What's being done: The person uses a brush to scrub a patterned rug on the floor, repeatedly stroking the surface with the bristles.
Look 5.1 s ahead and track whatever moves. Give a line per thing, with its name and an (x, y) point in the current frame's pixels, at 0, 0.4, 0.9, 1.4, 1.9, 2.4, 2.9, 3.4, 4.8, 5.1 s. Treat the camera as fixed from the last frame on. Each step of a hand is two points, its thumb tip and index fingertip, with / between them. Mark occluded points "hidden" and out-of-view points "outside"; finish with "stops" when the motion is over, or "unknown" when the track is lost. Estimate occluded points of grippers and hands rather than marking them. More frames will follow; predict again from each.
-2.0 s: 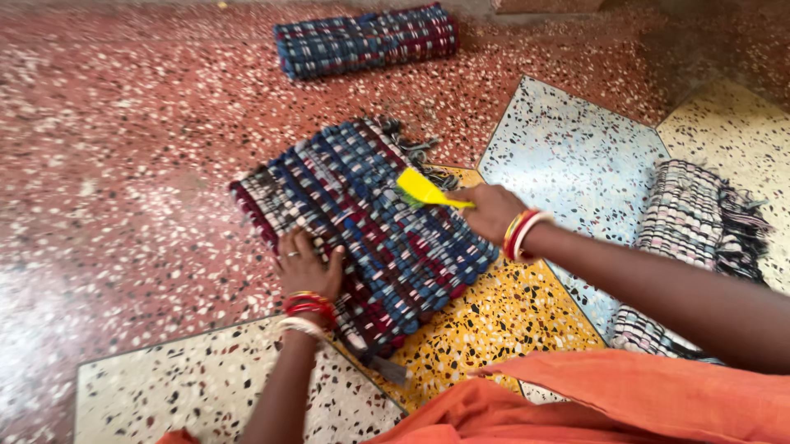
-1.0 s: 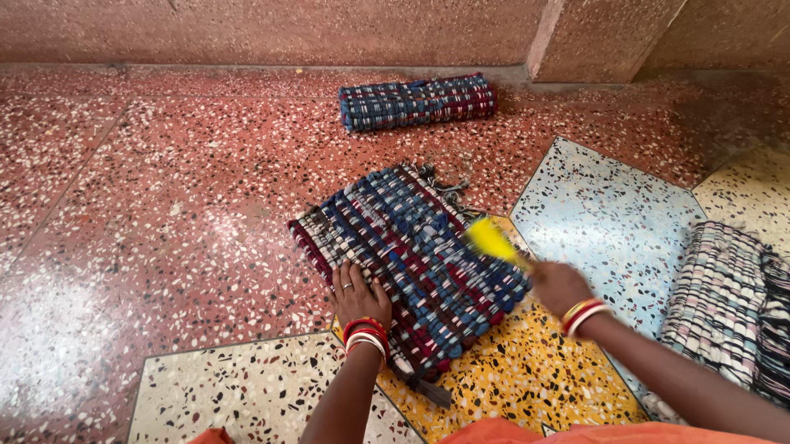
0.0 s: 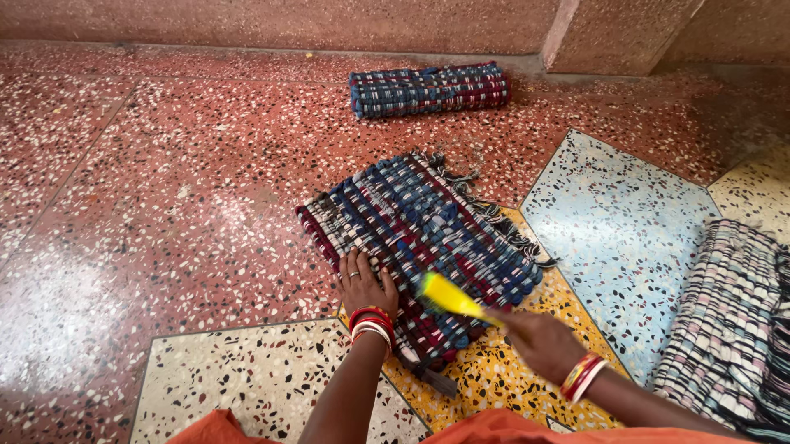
yellow scrub brush: (456, 300) (488, 279) (518, 260) (578, 251) (559, 252) (473, 290) (446, 280) (419, 283) (367, 233) (483, 175)
folded blue and maroon woven rug: (418, 255) (418, 253) (417, 254) (420, 256) (420, 256) (419, 259) (429, 268) (437, 279) (438, 284) (442, 284)
left hand: (382, 271)/(360, 252) (382, 269)/(360, 250) (382, 269)/(360, 250) (384, 270)/(361, 252) (384, 269)/(362, 253) (383, 271)/(361, 253) (395, 285)/(372, 267) (402, 297)/(373, 276) (406, 300)/(357, 280) (405, 301)/(359, 279)
right hand: (510, 334)/(485, 309) (531, 314)/(526, 300) (560, 301)/(556, 290) (613, 295)/(600, 275) (594, 286)/(580, 266) (537, 317)/(501, 295) (489, 319)/(469, 293) (464, 322)/(444, 303) (398, 255)/(383, 250) (489, 207)/(477, 195)

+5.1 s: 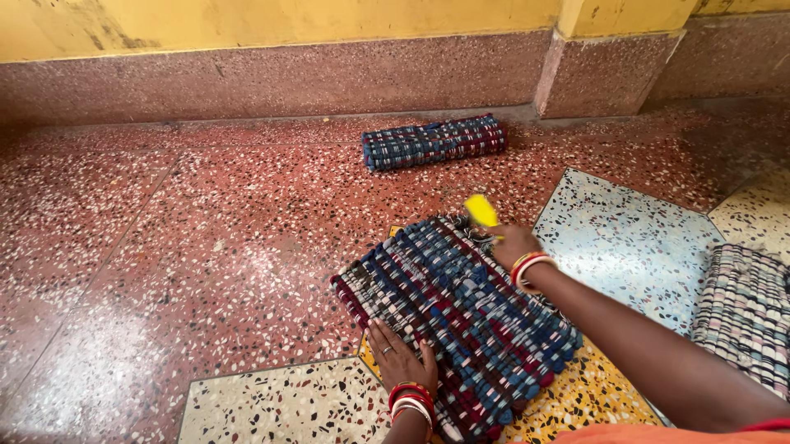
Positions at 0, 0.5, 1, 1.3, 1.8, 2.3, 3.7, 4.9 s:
yellow scrub brush: (486, 217) (470, 238) (446, 264) (477, 254) (506, 256) (526, 267) (444, 305) (472, 338)
folded blue and maroon woven rug: (454, 323) (452, 323) (444, 318) (443, 318) (444, 320) (434, 320) (446, 294) (432, 282)
left hand: (420, 340)/(375, 321) (418, 338)/(373, 320) (414, 335)/(371, 317) (416, 338)/(371, 320) (419, 343)/(378, 323) (402, 338)/(372, 316) (421, 342)/(389, 300) (420, 334)/(386, 302)
right hand: (494, 247)/(482, 236) (488, 259)/(475, 250) (480, 290)/(468, 286) (498, 284)/(487, 270) (536, 292)/(521, 284) (546, 295)/(529, 283) (492, 339)/(472, 314) (541, 376)/(524, 350)

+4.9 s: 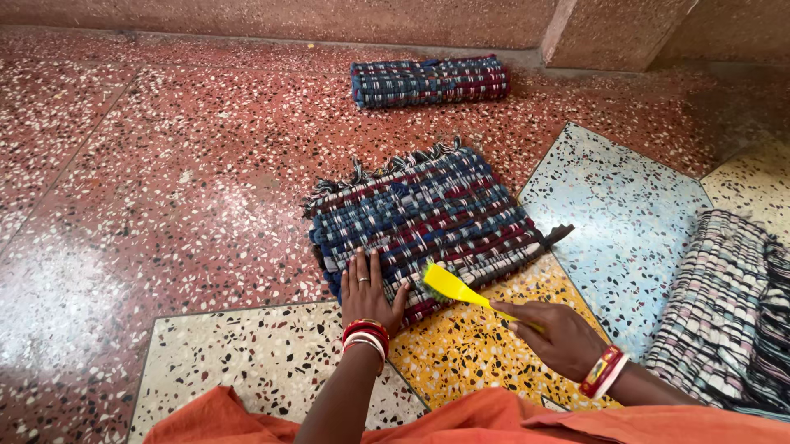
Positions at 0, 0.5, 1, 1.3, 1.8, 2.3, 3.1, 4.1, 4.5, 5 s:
yellow scrub brush: (457, 289) (486, 273) (546, 238) (525, 256) (502, 265) (529, 232) (532, 226) (565, 229) (567, 232) (598, 237)
folded blue and maroon woven rug: (420, 231) (421, 232) (422, 231) (421, 230) (424, 232) (459, 266) (438, 255) (444, 248) stops
left hand: (404, 282)/(370, 248) (405, 282)/(371, 250) (405, 282)/(372, 250) (403, 280)/(370, 250) (406, 281)/(372, 251) (460, 335)/(450, 268) (461, 308)/(427, 261) (458, 305)/(425, 254) stops
right hand: (522, 326)/(507, 301) (544, 313)/(531, 288) (586, 282)/(583, 267) (579, 291)/(560, 266) (552, 295)/(537, 276) (559, 272)/(550, 250) (557, 265)/(549, 240) (592, 275)/(583, 251) (604, 269)/(592, 251) (626, 281)/(618, 259)

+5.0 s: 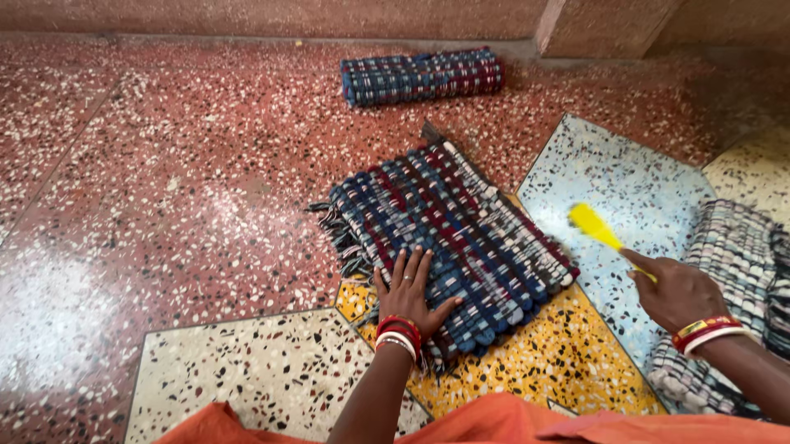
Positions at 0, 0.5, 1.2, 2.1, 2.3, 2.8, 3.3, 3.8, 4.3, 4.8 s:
yellow scrub brush: (600, 231) (609, 246) (570, 283) outside outside outside (535, 306) (630, 248) (654, 260) (565, 249)
folded blue and maroon woven rug: (447, 249) (444, 244) (445, 238) (479, 258) (494, 266) (469, 255) (463, 272) (446, 248) (443, 240) (443, 236)
left hand: (460, 300)/(424, 252) (458, 297)/(423, 250) (445, 315)/(412, 271) (451, 335)/(417, 309) (470, 338)/(438, 306) (488, 334)/(445, 289) (515, 392)/(478, 311) (449, 346)/(431, 282) (449, 344)/(427, 281) (445, 338)/(419, 274)
right hand: (630, 275)/(621, 252) (649, 294)/(637, 269) (624, 312)/(598, 286) outside outside outside (577, 357)/(554, 318) (633, 298)/(619, 275) (639, 302)/(631, 282) (578, 293)/(563, 277)

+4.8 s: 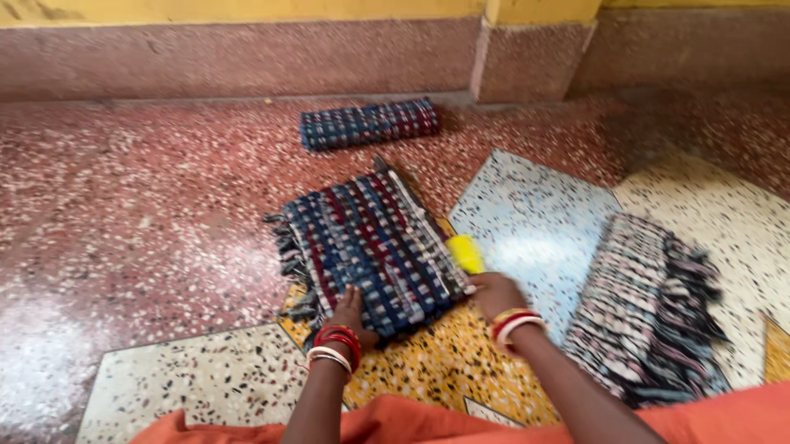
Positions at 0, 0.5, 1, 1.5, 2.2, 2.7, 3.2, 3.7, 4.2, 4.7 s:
yellow scrub brush: (468, 257) (422, 260) (433, 262) (408, 286) (432, 289) (461, 259) (382, 303) (388, 283) (445, 263) (496, 266)
folded blue and maroon woven rug: (373, 253) (358, 249) (359, 252) (376, 255) (361, 245) (350, 266) (374, 261) (377, 254) (366, 263) (371, 266)
left hand: (374, 340)/(356, 287) (386, 285)/(351, 258) (413, 327)/(408, 284) (402, 318)/(369, 288) (328, 305)/(332, 274) (341, 316)/(299, 317) (350, 318)/(316, 283) (333, 307)/(316, 294) (323, 302)/(319, 297) (309, 291)/(324, 289)
right hand: (480, 292)/(470, 281) (446, 294)/(438, 273) (463, 292)/(456, 274) (441, 314)/(432, 298) (468, 307)/(451, 297) (485, 287)/(480, 269) (423, 325)/(411, 310) (412, 314)/(408, 294) (461, 297)/(459, 278) (510, 302)/(507, 284)

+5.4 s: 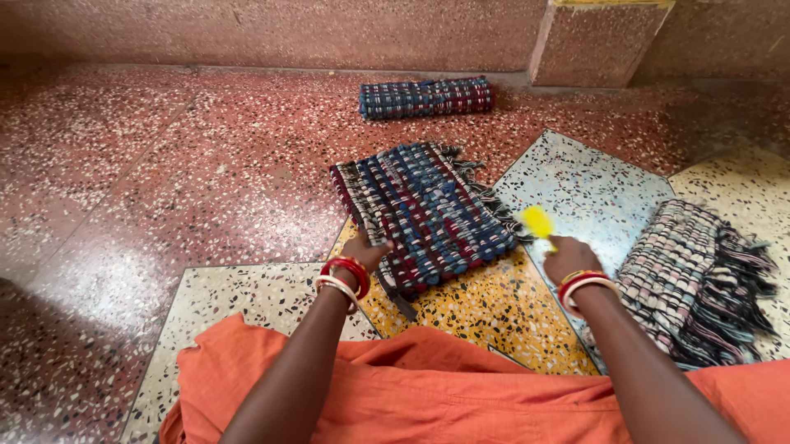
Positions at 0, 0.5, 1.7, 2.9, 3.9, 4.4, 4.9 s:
yellow scrub brush: (539, 226) (495, 233) (421, 214) (406, 206) (443, 188) (481, 180) (464, 195)
folded blue and maroon woven rug: (422, 216) (413, 219) (412, 229) (425, 236) (417, 234) (418, 231) (423, 237)
left hand: (392, 247)/(365, 239) (391, 276)/(366, 260) (385, 262)/(367, 267) (385, 257)/(363, 254) (382, 250)/(355, 243) (377, 234)/(353, 238) (382, 248)/(368, 219)
right hand: (550, 251)/(551, 235) (512, 248)/(509, 234) (443, 235)/(438, 224) (428, 232)/(419, 221) (448, 220)/(438, 214) (483, 214)/(474, 207) (474, 219)/(465, 211)

